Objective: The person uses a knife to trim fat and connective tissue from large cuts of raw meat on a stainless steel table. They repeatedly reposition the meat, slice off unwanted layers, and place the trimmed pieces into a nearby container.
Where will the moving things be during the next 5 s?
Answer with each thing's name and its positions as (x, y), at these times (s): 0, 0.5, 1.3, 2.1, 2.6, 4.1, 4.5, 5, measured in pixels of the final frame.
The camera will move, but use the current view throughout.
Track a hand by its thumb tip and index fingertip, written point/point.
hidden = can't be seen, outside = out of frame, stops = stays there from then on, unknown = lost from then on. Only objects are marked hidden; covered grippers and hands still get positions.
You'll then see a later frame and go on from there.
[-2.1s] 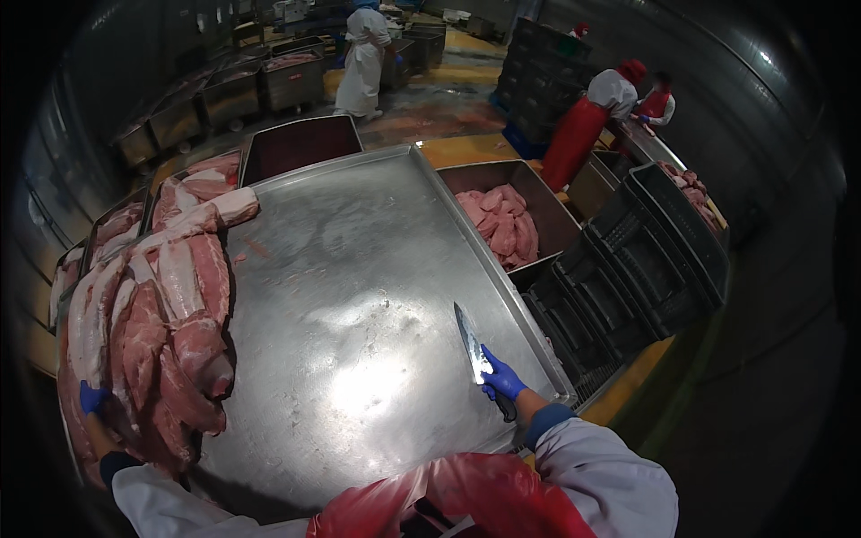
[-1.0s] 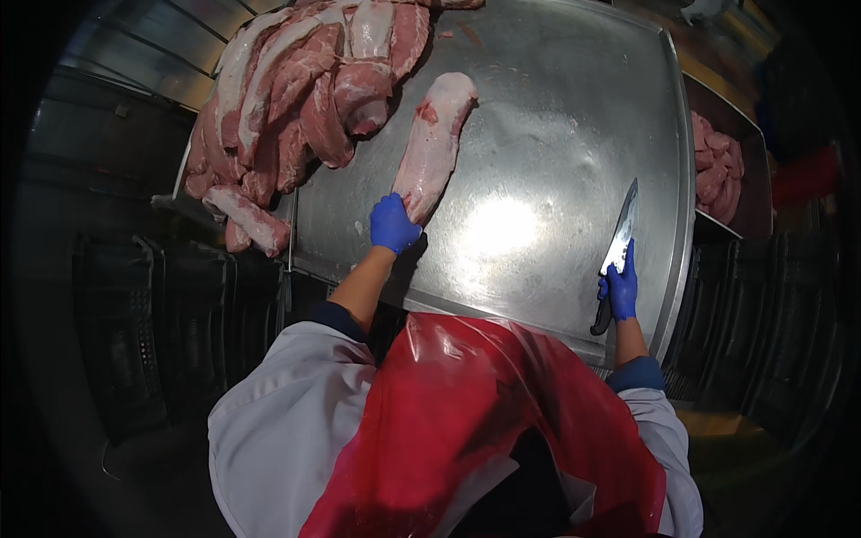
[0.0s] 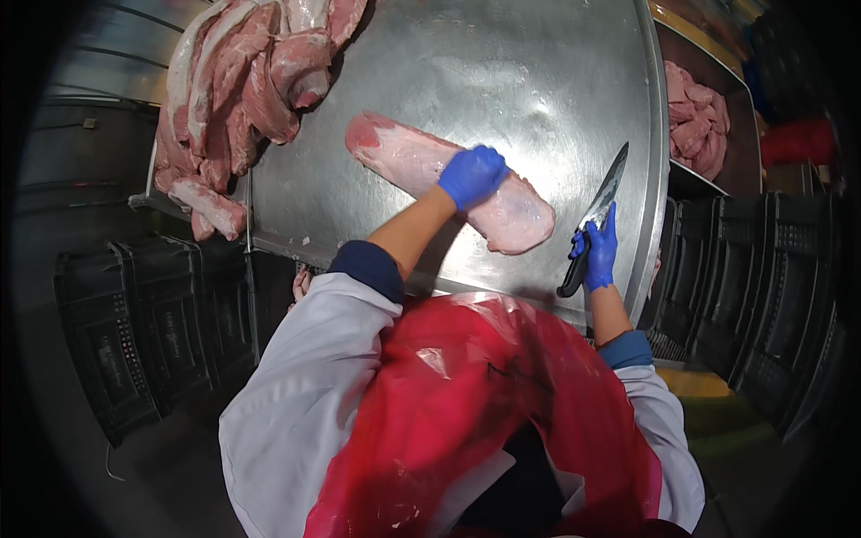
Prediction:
large black-handled knife: (595, 218) (560, 173) (590, 192) (566, 167) (526, 73) (494, 223) (497, 309) (609, 349)
long raw pork loin: (451, 178) (451, 177) (452, 173) (466, 144) (476, 135) (471, 157) (475, 151) (463, 144)
left hand: (501, 172)/(495, 169) (275, 217)/(286, 214) (466, 133)/(415, 93) (478, 106)/(451, 68) (491, 104)/(474, 64) (485, 148)/(484, 113) (503, 150)/(477, 103) (465, 139)/(458, 113)
right hand: (587, 224)/(612, 204) (550, 190)/(571, 153) (571, 212)/(606, 188) (556, 181)/(583, 152) (529, 83)/(528, 54) (494, 239)/(508, 196) (505, 341)/(512, 293) (595, 376)/(623, 342)

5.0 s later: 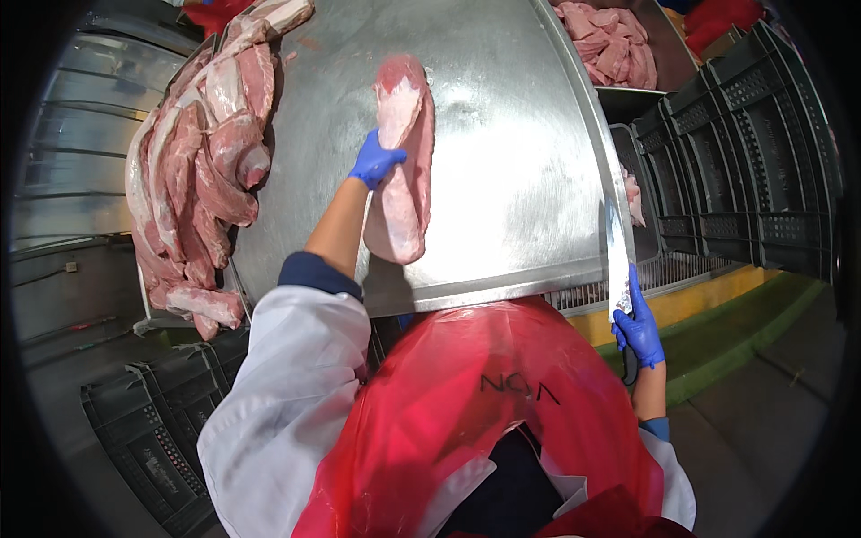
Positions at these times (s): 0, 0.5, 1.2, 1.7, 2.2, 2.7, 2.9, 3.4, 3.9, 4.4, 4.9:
large black-handled knife: (620, 285) (612, 197) (513, 128) (468, 139) (443, 164) (459, 181) (415, 183) (381, 175) (373, 186) (385, 250) (403, 291)
long raw pork loin: (402, 159) (443, 182) (427, 185) (422, 181) (416, 178) (424, 196) (425, 190) (386, 182) (369, 200) (339, 225) (305, 254)
long strip of meat trimming: hidden hidden hidden (393, 93) (398, 85) (333, 227) (337, 229) (342, 224) (348, 219) (314, 261) (260, 316)
left hand: (403, 153)/(389, 134) (447, 142)/(426, 116) (405, 92)/(399, 101) (398, 88)/(390, 96) (400, 62)/(400, 68) (293, 220)/(277, 209) (403, 246)/(390, 218) (354, 231)/(341, 223) (348, 219)/(340, 202) (315, 236)/(312, 212) (252, 293)/(238, 280)
right hand: (618, 316)/(631, 273) (617, 225)/(619, 180) (517, 147)/(516, 106) (469, 140)/(439, 117) (451, 172)/(428, 141) (476, 208)/(461, 183) (431, 195)/(415, 161) (404, 189)/(381, 163) (379, 199)/(362, 162) (393, 258)/(369, 224) (397, 293)/(367, 263)

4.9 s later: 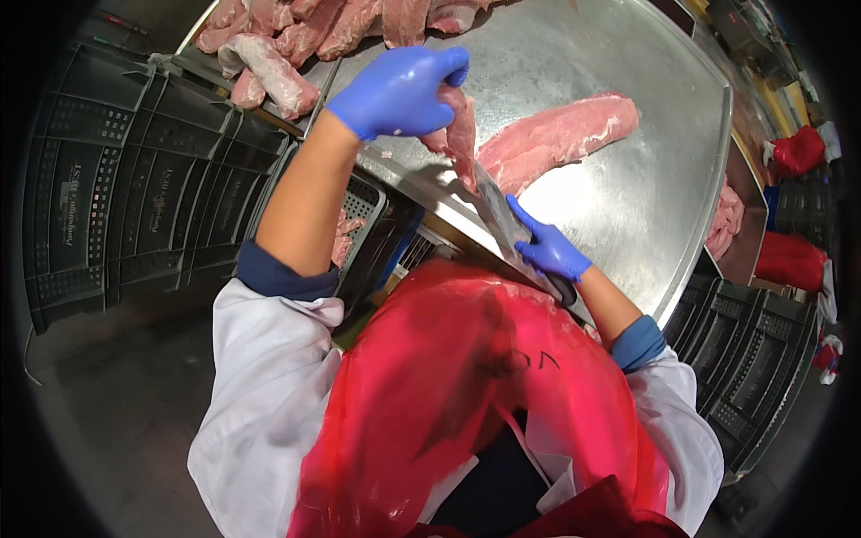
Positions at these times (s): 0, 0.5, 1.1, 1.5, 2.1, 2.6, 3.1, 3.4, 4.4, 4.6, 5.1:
large black-handled knife: (511, 231) (512, 203) (605, 125) (619, 179) (599, 153) (600, 178) (634, 179) (588, 185) (598, 200) (619, 223) (612, 230)
long raw pork loin: (545, 140) (545, 140) (539, 150) (575, 159) (586, 165) (586, 165) (581, 178) (583, 180) (589, 181) stops
long strip of meat trimming: (455, 132) (286, 221) (341, 227) hidden hidden hidden hidden hidden hidden hidden hidden
thin fatty meat trimming: hidden hidden hidden hidden hidden hidden hidden (557, 174) (581, 178) (576, 182) (587, 188)
left hand: (448, 104)/(447, 78) (238, 234)/(231, 223) (466, 179)/(468, 158) (520, 174)/(521, 151) (443, 194)/(432, 174) (483, 171)/(474, 155) (562, 174)/(557, 179) (557, 168)/(557, 173) (584, 172)/(584, 173) (579, 164)/(576, 166) (589, 174)/(587, 174)
right hand: (507, 229)/(503, 183) (541, 220)/(509, 182) (602, 139)/(614, 106) (610, 197)/(632, 164) (613, 174)/(595, 137) (617, 203)/(601, 164) (631, 197)/(640, 157) (600, 205)/(586, 169) (626, 218)/(595, 188) (646, 233)/(615, 207) (641, 244)/(612, 220)

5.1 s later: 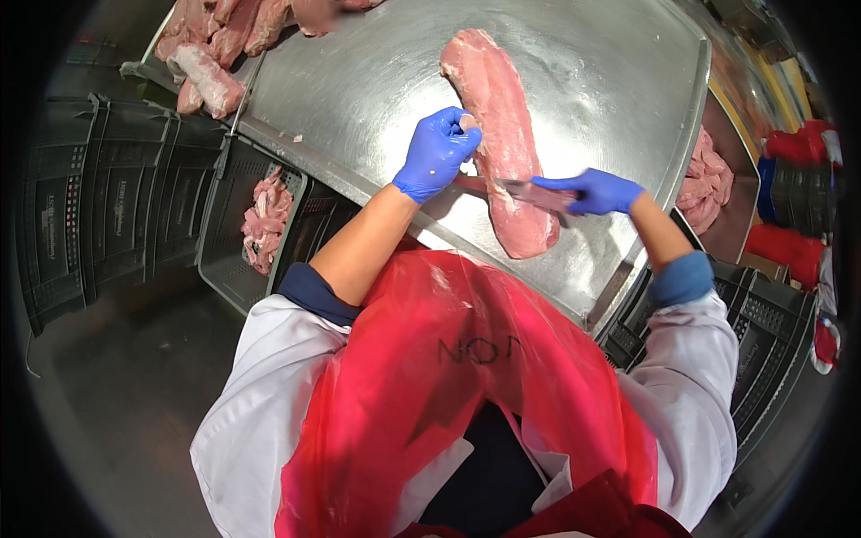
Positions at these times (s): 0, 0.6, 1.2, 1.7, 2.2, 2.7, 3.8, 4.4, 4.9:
large black-handled knife: (535, 194) (543, 157) (501, 89) (481, 161) (493, 108) (442, 106) (401, 107) (400, 102) (374, 102)
thin fatty meat trimming: (476, 148) (254, 168) hidden hidden hidden hidden hidden hidden hidden
small meat trimming: hidden hidden hidden hidden (460, 120) (447, 123) (362, 107) (387, 116) (341, 118)
left hand: (477, 131)/(476, 131) (220, 175)/(219, 177) (245, 193)/(237, 186) (378, 110)/(374, 104) (462, 120)/(459, 127) (447, 122)/(446, 125) (341, 113)/(344, 112) (377, 124)/(373, 123) (326, 103)/(341, 107)
right hand: (575, 208)/(534, 181) (563, 195)/(552, 145) (520, 102)/(493, 72) (493, 196)/(490, 148) (498, 151)/(501, 104) (465, 139)/(444, 102) (414, 132)/(402, 101) (415, 132)/(400, 97) (383, 123)/(383, 109)

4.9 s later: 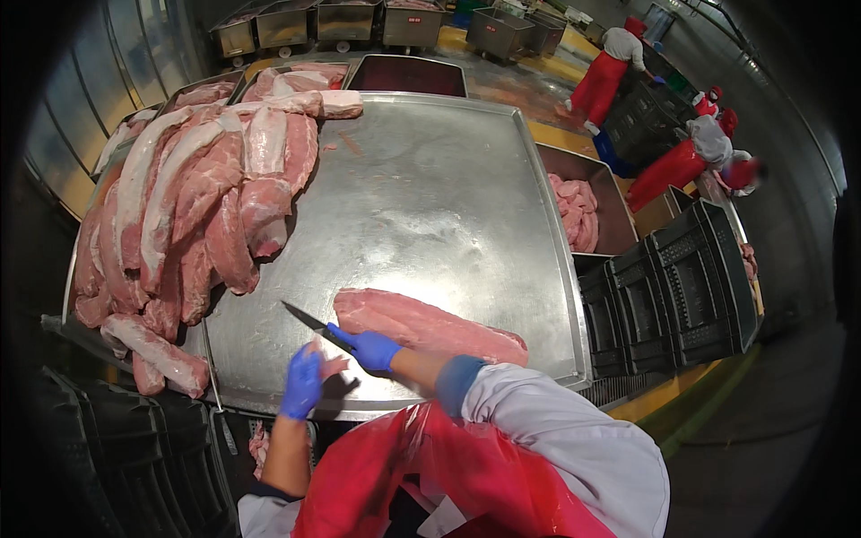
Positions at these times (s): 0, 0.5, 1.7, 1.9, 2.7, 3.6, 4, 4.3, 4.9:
large black-handled knife: (334, 335) (373, 310) (385, 398) (301, 286) (503, 287) (581, 368) (567, 373) (578, 400) (564, 392)
long raw pork loin: (430, 327) (430, 327) (430, 327) (430, 327) (430, 327) (430, 327) (444, 322) (453, 317) (458, 276)
honing steel rod: (214, 377) (215, 377) (331, 360) (330, 373) (523, 348) (296, 356) (409, 315) stops
left hand: (313, 357)/(321, 353) (241, 426)/(221, 426) (332, 414)/(322, 415) (332, 418)/(327, 418) (416, 402)/(410, 389) (278, 384)/(267, 386) (423, 331)/(433, 306) (454, 314)/(461, 302) (459, 295)/(464, 259)
right hand: (353, 349)/(344, 337) (383, 318)/(379, 296) (397, 390)/(368, 367) (322, 312)/(307, 276) (527, 325)/(527, 325) (572, 378)/(568, 384) (567, 392)/(561, 394) (572, 415)/(565, 416) (559, 403)/(554, 405)

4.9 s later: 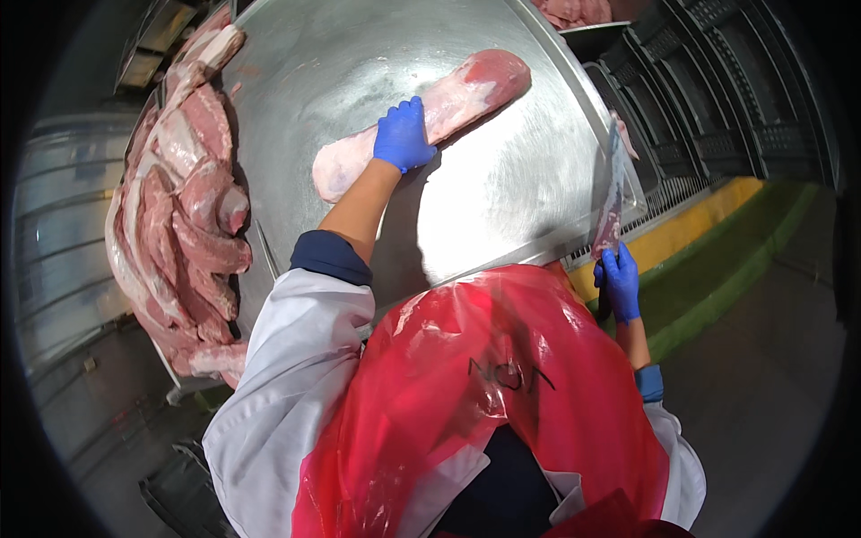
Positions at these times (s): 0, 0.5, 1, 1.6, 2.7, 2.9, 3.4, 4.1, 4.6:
large black-handled knife: (608, 229) (514, 80) (496, 97) (583, 194) (502, 127) (487, 112) (484, 123) (471, 129) (455, 142)
long raw pork loin: (421, 124) (416, 122) (428, 125) (433, 138) (430, 139) (432, 139) (430, 136) (429, 148) (414, 159)
left hand: (431, 146)/(415, 102) (432, 134)/(408, 114) (442, 136)/(418, 122) (474, 132)/(447, 107) (467, 99)/(464, 112) (469, 97)/(467, 108) (455, 90)/(450, 95) (498, 83)/(492, 81) (507, 82)/(502, 84)
right hand: (605, 246)/(600, 249) (519, 100)/(520, 71) (506, 127)/(504, 89) (586, 218)/(589, 174) (518, 144)/(502, 106) (501, 132)/(489, 95) (487, 133)/(479, 91) (485, 158)/(476, 137) (475, 177)/(466, 139)

